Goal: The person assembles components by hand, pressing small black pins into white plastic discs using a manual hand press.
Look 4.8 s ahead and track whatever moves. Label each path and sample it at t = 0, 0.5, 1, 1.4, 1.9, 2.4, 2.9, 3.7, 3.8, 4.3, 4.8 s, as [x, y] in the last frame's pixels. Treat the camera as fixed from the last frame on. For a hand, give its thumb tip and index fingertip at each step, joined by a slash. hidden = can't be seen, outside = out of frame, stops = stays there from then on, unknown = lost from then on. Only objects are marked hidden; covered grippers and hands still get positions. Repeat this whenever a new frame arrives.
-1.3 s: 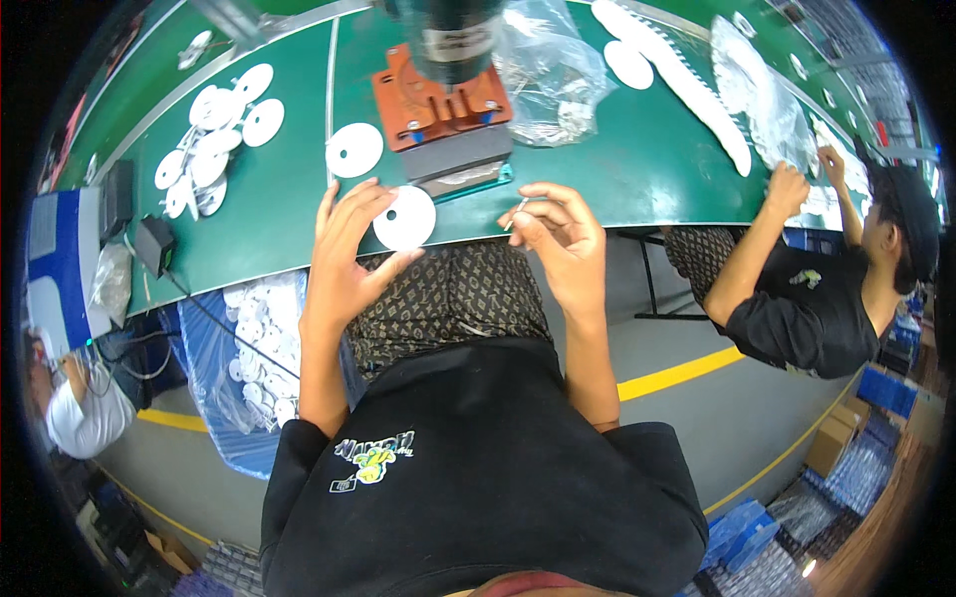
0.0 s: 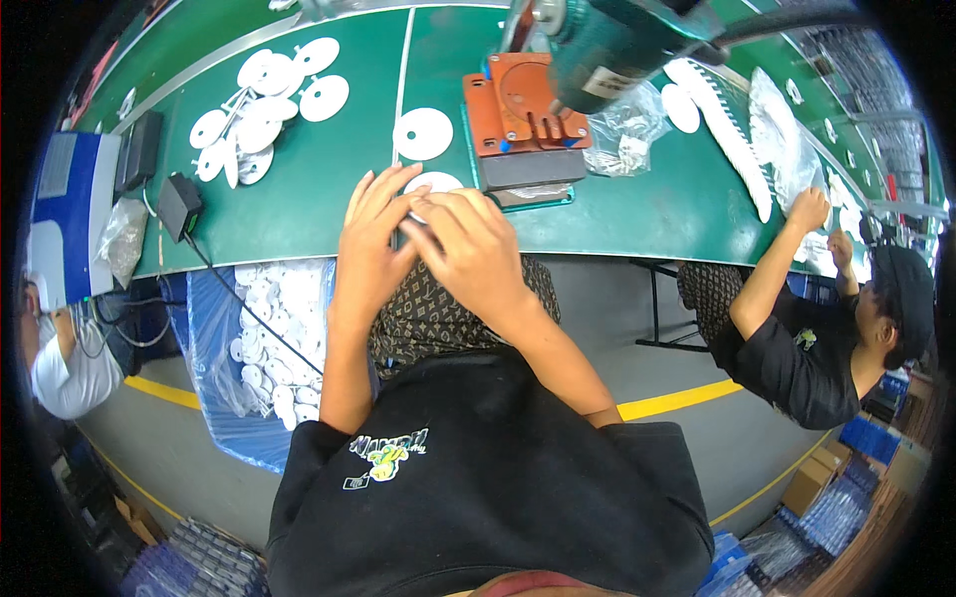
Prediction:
white plastic disc: [433, 194] [521, 93] [519, 103] [521, 103] [538, 232] [683, 116] stops
white plastic disc: [423, 134] [423, 134] [423, 134] [423, 134] [423, 134] [421, 133] [402, 158] [438, 189] [435, 194] [450, 201] [449, 197]
metal press lever with red grip: [777, 21] [777, 21] [766, 93] [741, 176] [770, 10] stops
small metal pin: hidden hidden hidden hidden hidden hidden hidden [611, 116] [628, 143] [466, 220] hidden
left hand: [426, 226]/[423, 187] [540, 162]/[530, 115] [548, 148]/[522, 75] [524, 143]/[526, 71] [503, 234]/[521, 223] [428, 168]/[418, 121] [378, 150]/[392, 148] [441, 217]/[445, 187] [442, 224]/[441, 191] [455, 233]/[455, 198] [450, 228]/[451, 197]
right hand: [415, 235]/[425, 209] [566, 222]/[580, 199] unknown

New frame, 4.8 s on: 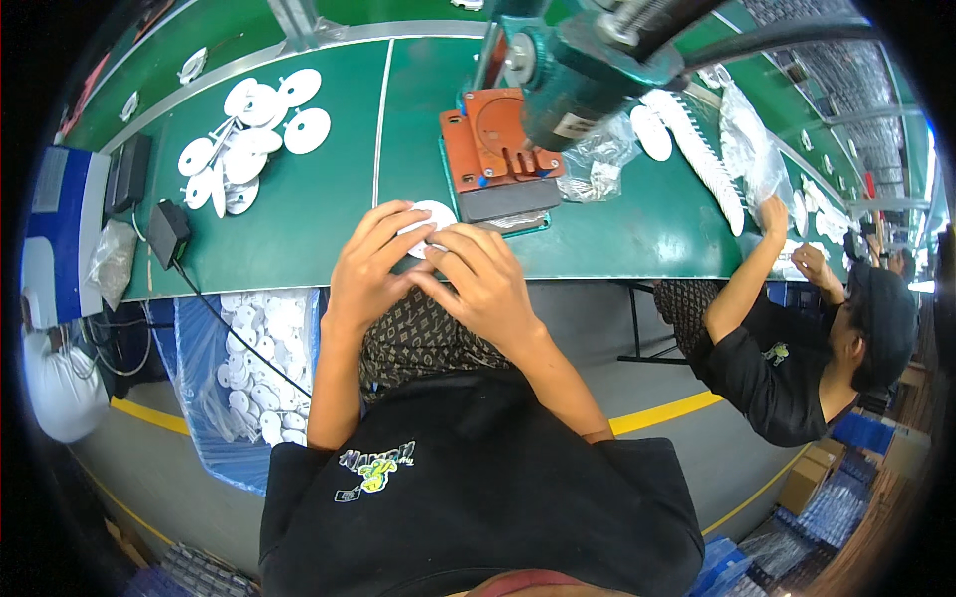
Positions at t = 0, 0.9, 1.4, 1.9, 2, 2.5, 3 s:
white plastic disc: [427, 228] [504, 135] [505, 134] [519, 231] [522, 250] [625, 193] [651, 151]
white plastic disc: [308, 130] [308, 130] [308, 130] [308, 130] [308, 130] [308, 130] [339, 160]
metal press lever with red grip: [784, 34] [763, 136] [740, 197] [797, 38] stops
left hand: [429, 257]/[429, 228] [520, 178]/[495, 109] [499, 166]/[502, 111] [503, 244]/[494, 227] [497, 262]/[492, 253] [403, 208]/[395, 192] [347, 177]/[340, 154]

